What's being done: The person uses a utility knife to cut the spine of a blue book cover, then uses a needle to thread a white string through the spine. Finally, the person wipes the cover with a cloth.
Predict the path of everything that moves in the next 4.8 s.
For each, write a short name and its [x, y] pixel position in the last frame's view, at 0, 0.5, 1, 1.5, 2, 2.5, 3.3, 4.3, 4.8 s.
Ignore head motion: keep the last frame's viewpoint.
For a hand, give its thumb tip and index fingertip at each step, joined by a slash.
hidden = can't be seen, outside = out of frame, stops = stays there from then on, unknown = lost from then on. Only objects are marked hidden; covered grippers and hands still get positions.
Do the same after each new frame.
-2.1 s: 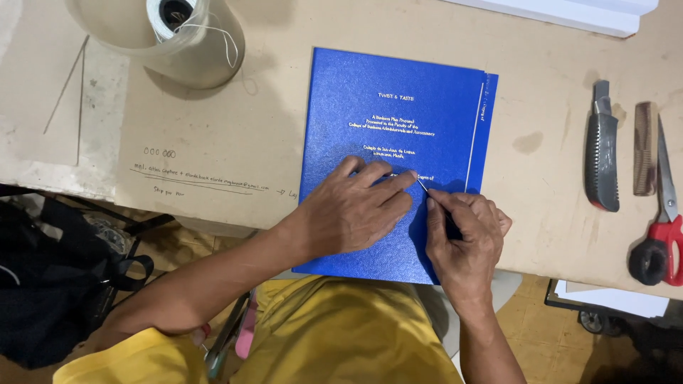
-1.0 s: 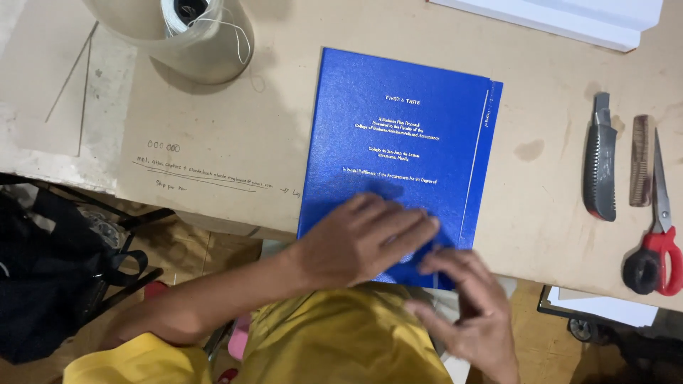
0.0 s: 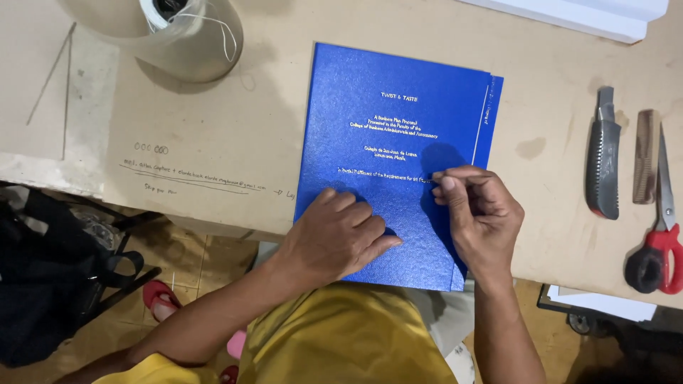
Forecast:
left hand: [399, 240]/[371, 232] [398, 239]/[372, 232] [399, 238]/[371, 232] [398, 238]/[372, 231] [399, 239]/[372, 232] [399, 237]/[373, 233] [397, 237]/[373, 231] [397, 238]/[373, 232] [402, 235]/[383, 220]

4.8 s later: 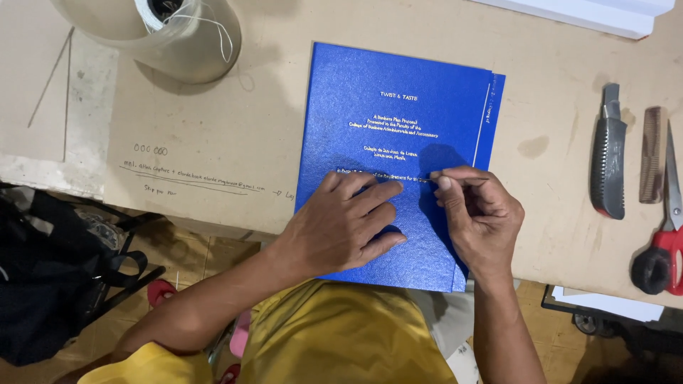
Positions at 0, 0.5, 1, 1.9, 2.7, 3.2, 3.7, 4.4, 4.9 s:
metal sewing needle: [430, 178] [430, 178] [430, 178] [431, 179] [431, 180] [450, 175] [491, 159] [559, 132] [563, 144]
left hand: [401, 235]/[381, 220] [402, 234]/[379, 221] [402, 232]/[378, 221] [402, 232]/[377, 222] [402, 232]/[377, 222] [401, 233]/[377, 222] [75, 121]/[123, 114] outside unknown
right hand: [443, 179]/[443, 174] [443, 179]/[440, 176] [443, 178]/[443, 175] [443, 178]/[442, 175] [443, 179]/[443, 176] [465, 172]/[465, 169] [481, 179]/[474, 166] [524, 168]/[559, 141] [532, 173]/[567, 145]

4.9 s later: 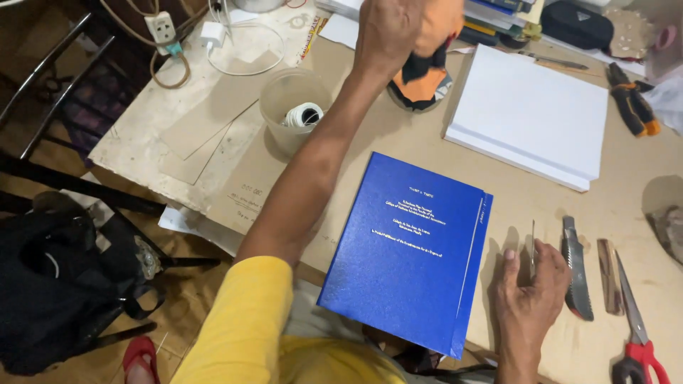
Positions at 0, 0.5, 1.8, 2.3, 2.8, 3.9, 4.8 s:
orange cloth pad with black, white and yellow layers: [420, 83] [420, 83] [427, 84] [437, 99] [490, 209] [464, 231] [447, 231]
right hand: [511, 254]/[534, 241] [510, 250]/[522, 238] [508, 253]/[517, 245] [516, 253]/[523, 243] [524, 264]/[560, 235] [442, 256]/[445, 251] [438, 276]/[425, 255]

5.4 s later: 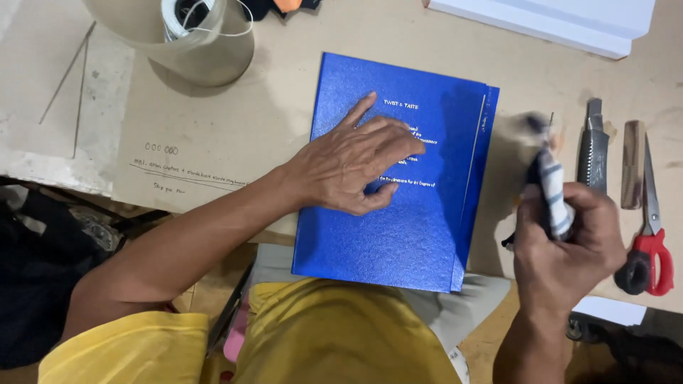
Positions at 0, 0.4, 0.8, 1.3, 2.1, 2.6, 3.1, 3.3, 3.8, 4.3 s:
orange cloth pad with black, white and yellow layers: [546, 181] [485, 163] [458, 168] [455, 159] [460, 162] [469, 293] [422, 249] [390, 231] [392, 203] [395, 203]
left hand: [394, 185]/[420, 154] [395, 183]/[445, 166] [394, 187]/[420, 170] [396, 185]/[418, 164] [388, 193]/[423, 148] [346, 184]/[361, 161] [333, 224]/[324, 173] [334, 231]/[323, 176] stops
right hand: [521, 190]/[542, 187] [454, 192]/[457, 171] [428, 203]/[419, 186] [438, 210]/[417, 187] [437, 203]/[432, 193] [505, 284]/[513, 292] [390, 251]/[387, 234] [382, 212]/[368, 189] [377, 205]/[357, 174] [374, 203]/[358, 183]

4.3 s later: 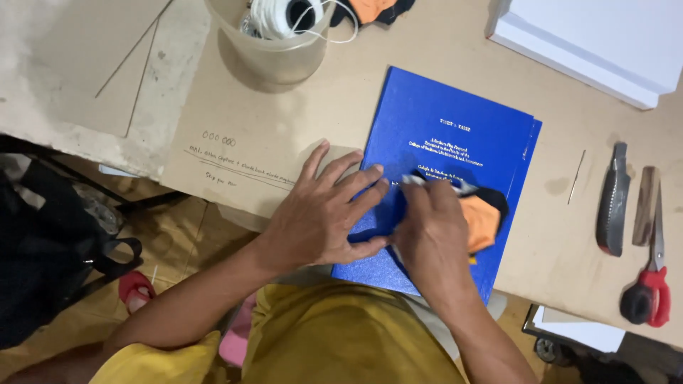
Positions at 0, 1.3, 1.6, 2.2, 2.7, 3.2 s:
metal sewing needle: [576, 177] [576, 177] [576, 177] [566, 143] [550, 90] hidden
orange cloth pad with black, white and yellow layers: [461, 219] [605, 289] [608, 286] [597, 277] stops
translucent plastic tub with white thread spool: [273, 34] [273, 34] [273, 34] [267, 18] outside [268, 6]
right hand: [421, 214]/[409, 193] [617, 266]/[620, 255] [616, 267]/[599, 267] [597, 181]/[612, 155] [543, 101]/[552, 84] outside

